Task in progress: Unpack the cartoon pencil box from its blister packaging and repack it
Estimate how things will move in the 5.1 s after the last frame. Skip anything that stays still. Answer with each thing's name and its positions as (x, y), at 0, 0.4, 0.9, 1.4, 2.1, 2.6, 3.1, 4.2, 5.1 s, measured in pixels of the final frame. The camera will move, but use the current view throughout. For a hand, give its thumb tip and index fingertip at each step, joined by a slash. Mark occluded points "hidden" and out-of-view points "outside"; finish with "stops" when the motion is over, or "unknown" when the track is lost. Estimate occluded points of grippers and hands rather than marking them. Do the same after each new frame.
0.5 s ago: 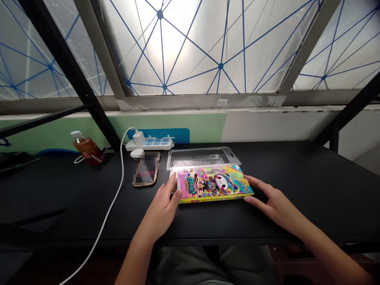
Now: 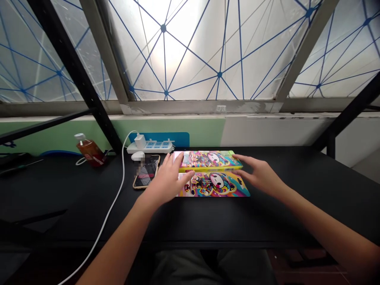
cartoon pencil box: (208, 161) (201, 160) (201, 161) (199, 161) (198, 161) (196, 168) (200, 169) (210, 172) hidden
printed cardboard backing card: (213, 185) (213, 185) (208, 183) (215, 192) (222, 200) (253, 176) (257, 175) (253, 177) (215, 175)
clear plastic blister tray: (203, 159) (203, 159) (203, 159) (203, 159) (203, 159) (201, 166) (207, 167) (213, 167) hidden
left hand: (191, 170)/(182, 153) (187, 165)/(180, 155) (202, 172)/(197, 159) (200, 169)/(196, 159) (194, 165)/(192, 156) (197, 169)/(196, 164) (198, 172)/(198, 165) (208, 169)/(208, 165) (175, 150)/(185, 152)
right hand: (235, 171)/(232, 157) (223, 164)/(219, 156) (212, 194)/(205, 184) (215, 197)/(213, 192) (215, 182)/(221, 182) (239, 162)/(242, 166) (238, 163)/(245, 168) (231, 162)/(236, 167) (196, 167)/(195, 162)

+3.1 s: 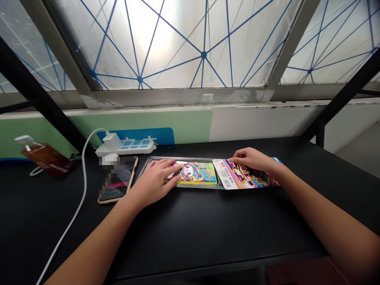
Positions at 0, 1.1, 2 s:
cartoon pencil box: (184, 173) (193, 178) hidden
printed cardboard backing card: (249, 174) (245, 177) (202, 178)
left hand: (180, 176)/(182, 167) (190, 175)/(192, 169) (148, 152)/(163, 153)
right hand: (228, 161)/(236, 165) (220, 161)/(226, 166) (178, 170)/(180, 163)

